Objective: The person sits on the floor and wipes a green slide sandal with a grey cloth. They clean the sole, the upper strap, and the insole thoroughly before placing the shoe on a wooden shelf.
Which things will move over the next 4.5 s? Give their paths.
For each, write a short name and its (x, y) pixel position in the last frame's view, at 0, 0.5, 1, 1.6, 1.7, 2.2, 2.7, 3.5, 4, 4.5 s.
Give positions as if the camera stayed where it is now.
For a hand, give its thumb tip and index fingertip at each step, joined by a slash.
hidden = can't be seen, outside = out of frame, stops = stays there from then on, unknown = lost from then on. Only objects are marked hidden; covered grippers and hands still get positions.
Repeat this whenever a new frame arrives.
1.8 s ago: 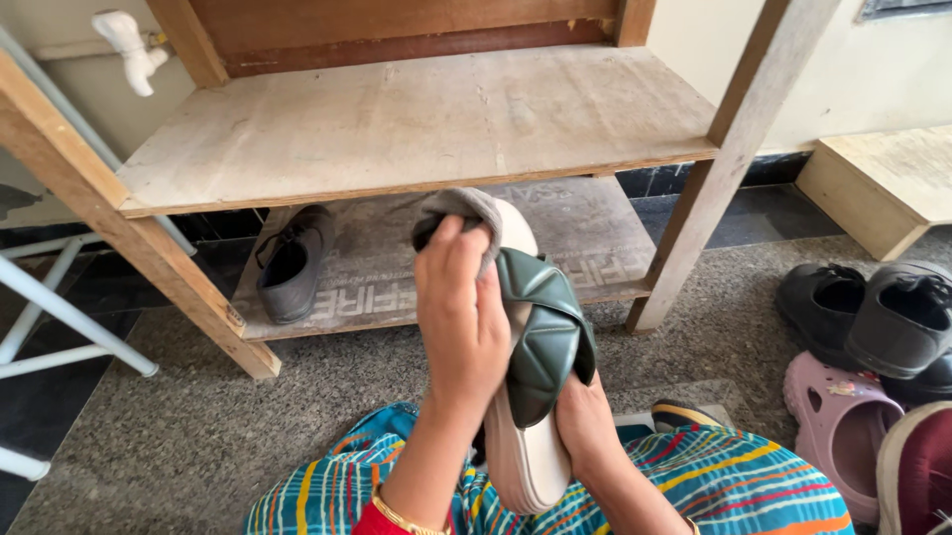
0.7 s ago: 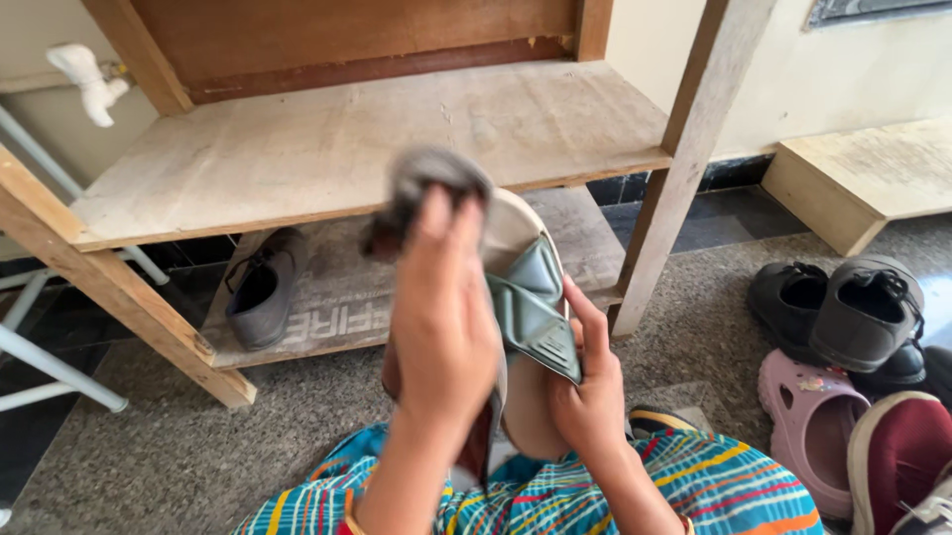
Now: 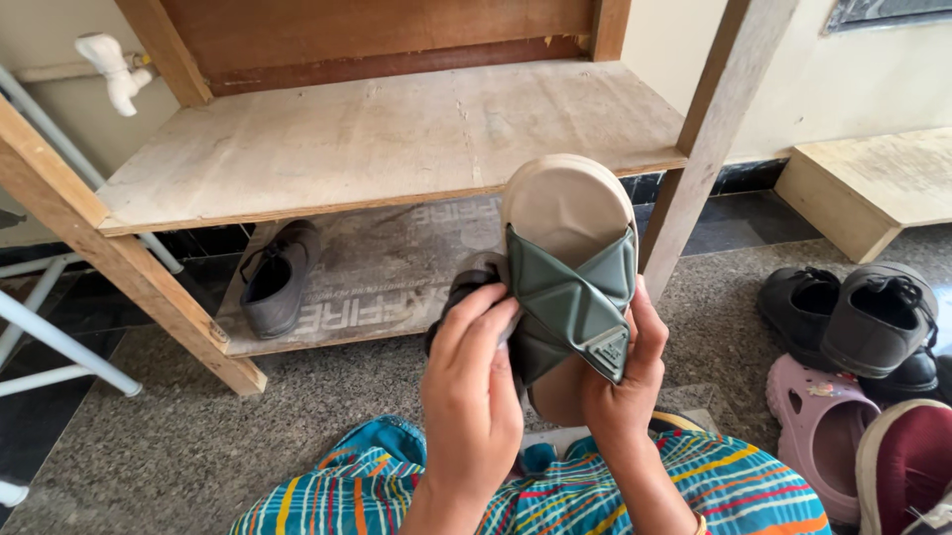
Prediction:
green slide sandal: (571, 294) (506, 299) (532, 272) (525, 252) (558, 295) (563, 331) (548, 319) (580, 347) (601, 330) (610, 326)
grey cloth: (470, 285) (571, 319) (510, 293) (543, 281) (461, 288) (447, 286) (471, 338) (517, 296) (577, 367) (576, 413)
left hand: (499, 344)/(512, 303) (611, 376)/(632, 342) (530, 351)/(547, 327) (571, 352)/(581, 299) (548, 305)/(556, 255) (560, 292)/(564, 266) (446, 262)/(436, 231) (547, 282)/(555, 255) (571, 404)/(590, 376) (575, 442)/(592, 427)
right hand: (599, 330)/(640, 289) (561, 355)/(571, 330) (562, 340)/(607, 287) (569, 332)/(601, 279) (562, 346)/(593, 285) (536, 355)/(578, 291) (585, 324)/(568, 311) (574, 376)/(540, 405) (612, 342)/(553, 316) (608, 323)/(563, 301)

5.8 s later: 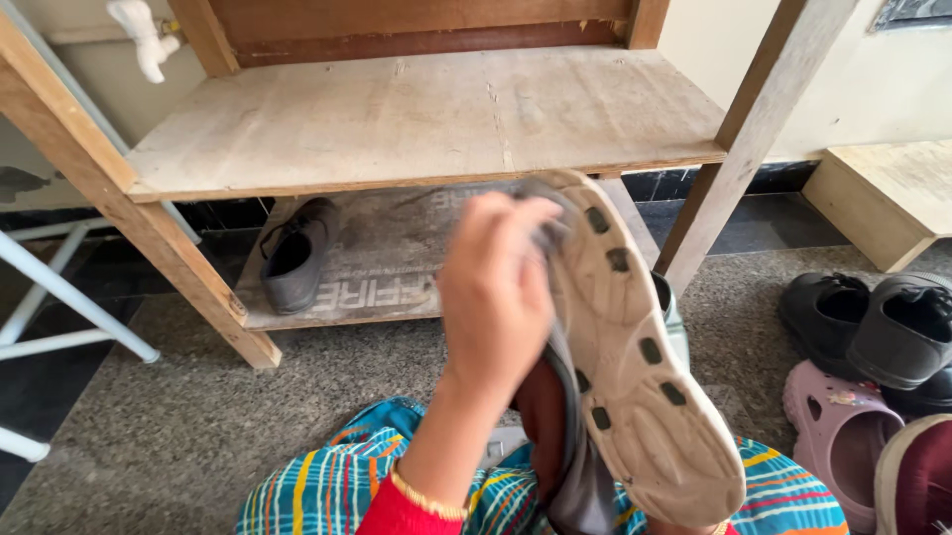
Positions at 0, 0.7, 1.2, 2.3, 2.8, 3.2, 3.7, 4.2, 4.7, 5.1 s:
green slide sandal: (632, 349) (630, 309) (562, 325) (567, 319) (583, 288) (554, 308) (608, 304) (564, 303) (612, 300) (573, 212)
grey cloth: (553, 379) (565, 447) (449, 318) (505, 320) (561, 385) (461, 420) (540, 376) (473, 415) (557, 436) (541, 414)
left hand: (529, 249)/(546, 218) (587, 397)/(601, 366) (527, 265)/(534, 249) (529, 329)/(502, 306) (577, 413)/(564, 345) (537, 339)/(538, 324) (524, 368)/(516, 333) (622, 358)/(580, 284) (573, 437)/(592, 396) (607, 286)/(619, 253)
right hand: (614, 318)/(578, 311) (618, 317)/(624, 290) (592, 328)/(591, 302) (621, 319)/(557, 317) (631, 308)/(556, 299) (592, 328)/(547, 321) (669, 294)/(583, 274) (607, 313)/(563, 303) (646, 301)/(599, 297) (553, 358)/(588, 293)

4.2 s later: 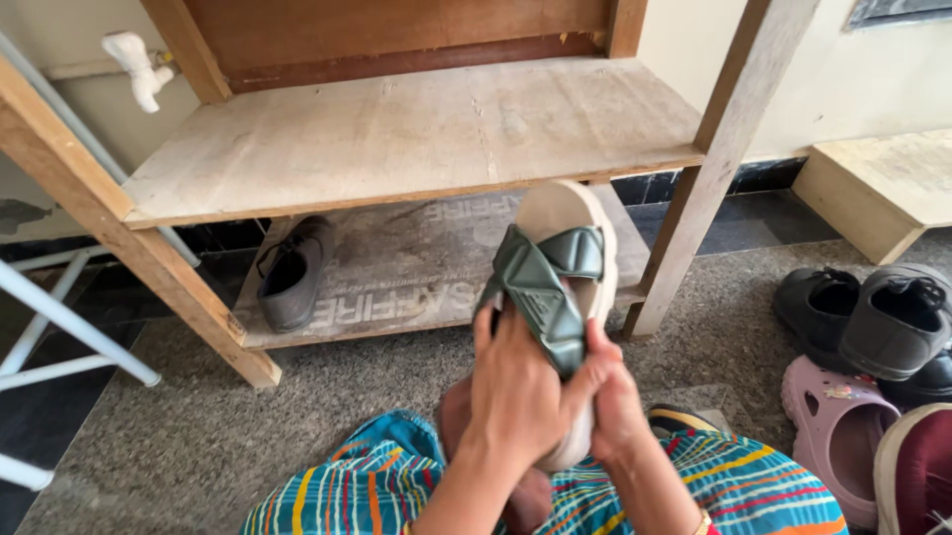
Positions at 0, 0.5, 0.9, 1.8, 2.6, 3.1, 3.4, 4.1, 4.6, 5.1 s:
green slide sandal: (556, 309) (604, 304) (560, 220) (557, 316) (528, 334) (568, 323) (571, 293) (603, 301) (589, 284) (585, 312)
grey cloth: (469, 424) (552, 441) (533, 420) (494, 368) (459, 369) (528, 385) (487, 338) (497, 371) (592, 362) (544, 266)
left hand: (612, 362)/(569, 290) (568, 441)/(585, 400) (592, 291)/(602, 259) (501, 236)/(532, 189) (439, 267)/(446, 246) (500, 331)/(513, 306) (413, 259)/(403, 213) (420, 296)/(437, 255) (589, 385)/(602, 344) (516, 299)/(530, 256)
right hand: (599, 317)/(555, 310) (637, 304)/(591, 302) (547, 364)/(579, 299) (563, 387)/(568, 299) (556, 403)/(548, 317) (597, 400)/(557, 355) (611, 371)/(552, 350) (628, 308)/(581, 304) (640, 305)/(589, 311) (619, 323)/(575, 315)

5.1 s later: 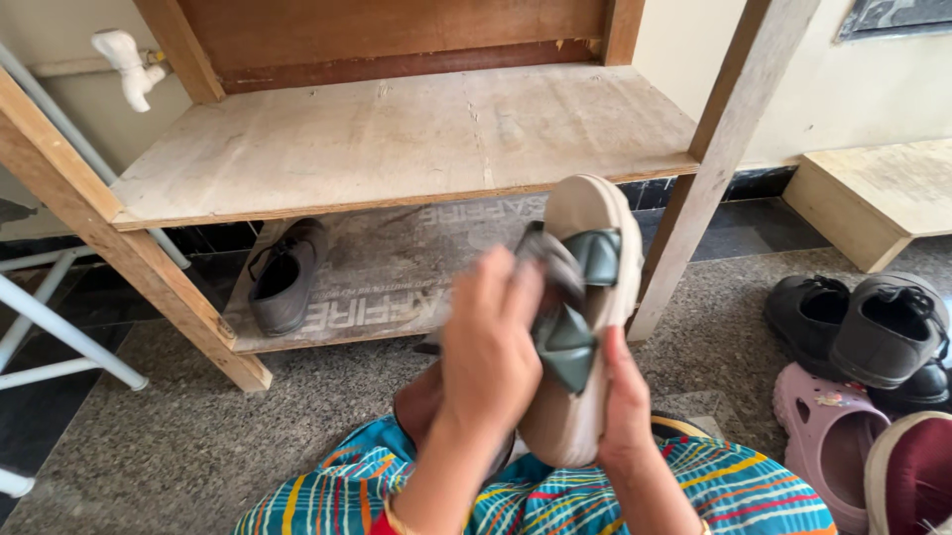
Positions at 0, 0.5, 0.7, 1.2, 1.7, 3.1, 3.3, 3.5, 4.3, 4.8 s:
green slide sandal: (583, 320) (584, 325) (577, 335) (599, 331) (569, 340) (556, 339) (578, 322) (577, 329) (532, 316) (489, 327)
grey cloth: (543, 275) (518, 345) (499, 371) (525, 274) (517, 356) (455, 307) (553, 333) (534, 334) (460, 434) (446, 376)
left hand: (515, 307)/(529, 265) (500, 319)/(512, 267) (472, 311)/(486, 262) (568, 344)/(537, 280) (525, 371)/(508, 321) (500, 297)/(506, 271) (540, 374)/(557, 347) (525, 351)/(539, 331) (472, 324)/(474, 296) (423, 308)/(421, 291)
right hand: (617, 331)/(573, 322) (635, 330)/(570, 326) (636, 336)/(569, 334) (660, 338)/(596, 326) (625, 315)/(574, 317) (555, 355)/(523, 381) (573, 350)/(552, 355) (561, 356)/(548, 365) (541, 350)/(536, 324) (509, 363)/(527, 291)

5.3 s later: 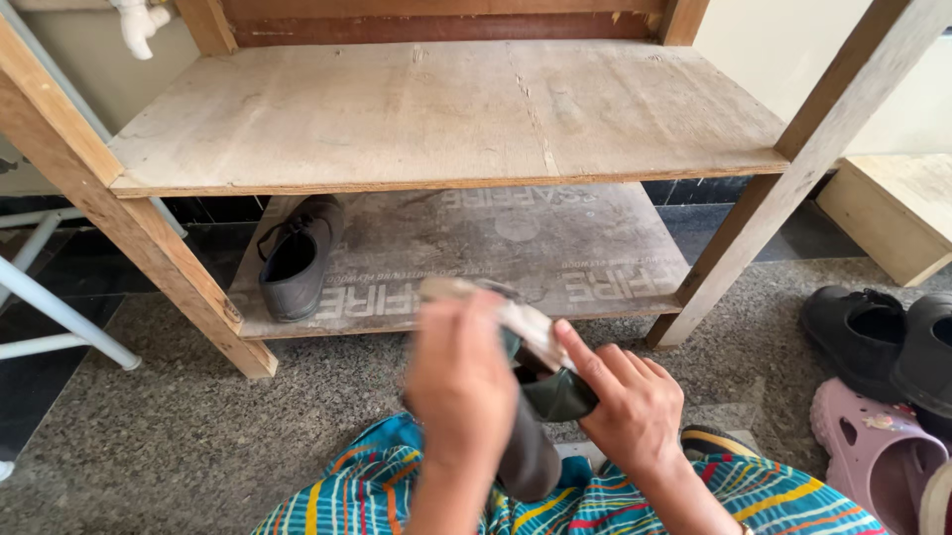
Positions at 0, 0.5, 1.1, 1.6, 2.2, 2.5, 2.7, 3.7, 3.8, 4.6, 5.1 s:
green slide sandal: (535, 349) (543, 360) (520, 378) (592, 327) (553, 336) (582, 317) (562, 326) (559, 304) (561, 315) (573, 342) (572, 341)
grey cloth: (521, 443) (506, 435) (455, 428) (537, 408) (453, 369) (512, 451) (503, 400) (583, 427) (552, 403) (562, 386) (525, 388)
left hand: (482, 318)/(484, 293) (508, 339)/(516, 313) (451, 357)/(463, 348) (521, 348)/(526, 332) (502, 350)/(512, 321) (487, 351)/(494, 333) (484, 344)/(491, 325) (555, 343)/(558, 316) (502, 315)/(500, 287) (556, 304)/(559, 286) (506, 270)/(521, 242)
right hand: (562, 376)/(559, 322) (574, 384)/(569, 338) (550, 394)/(552, 359) (619, 335)/(605, 331) (599, 363)/(606, 325) (596, 352)/(604, 325) (590, 364)/(602, 327) (594, 361)/(608, 316) (581, 351)/(595, 308) (593, 348)/(560, 360) (595, 350)/(560, 358)

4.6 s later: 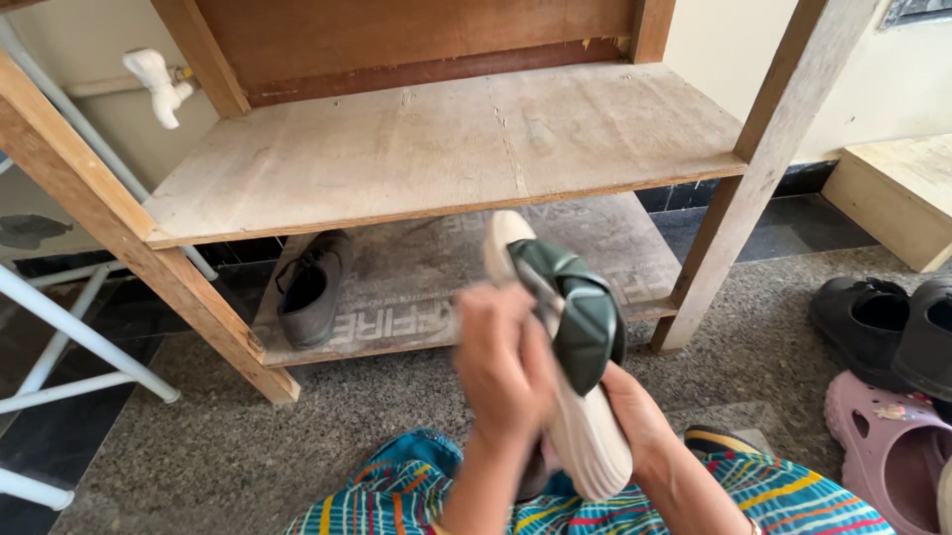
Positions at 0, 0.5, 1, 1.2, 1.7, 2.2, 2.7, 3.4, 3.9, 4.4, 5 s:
green slide sandal: (565, 349) (563, 348) (580, 312) (586, 298) (599, 284) (584, 295) (570, 300) (551, 230) (553, 329) (569, 311) (591, 329)
grey cloth: (535, 386) (505, 391) (586, 472) (563, 320) (577, 427) (539, 431) (599, 453) (571, 420) (483, 375) (506, 381) (512, 325)
left hand: (527, 313)/(526, 296) (483, 285)/(491, 259) (584, 390)/(587, 365) (592, 363)/(590, 345) (555, 396)/(565, 373) (544, 334)/(561, 303) (597, 398)/(617, 375) (587, 294)/(598, 258) (453, 182)/(461, 156) (464, 215)/(460, 202) (499, 249)/(491, 229)
right hand: (584, 354)/(554, 367) (585, 355)/(554, 365) (598, 328)/(605, 311) (606, 343)/(627, 307) (670, 334)/(620, 308) (621, 341)/(621, 295) (611, 342)/(606, 303) (570, 378)/(591, 314) (598, 419)/(578, 337) (624, 400)/(605, 332) (663, 371)/(562, 395)

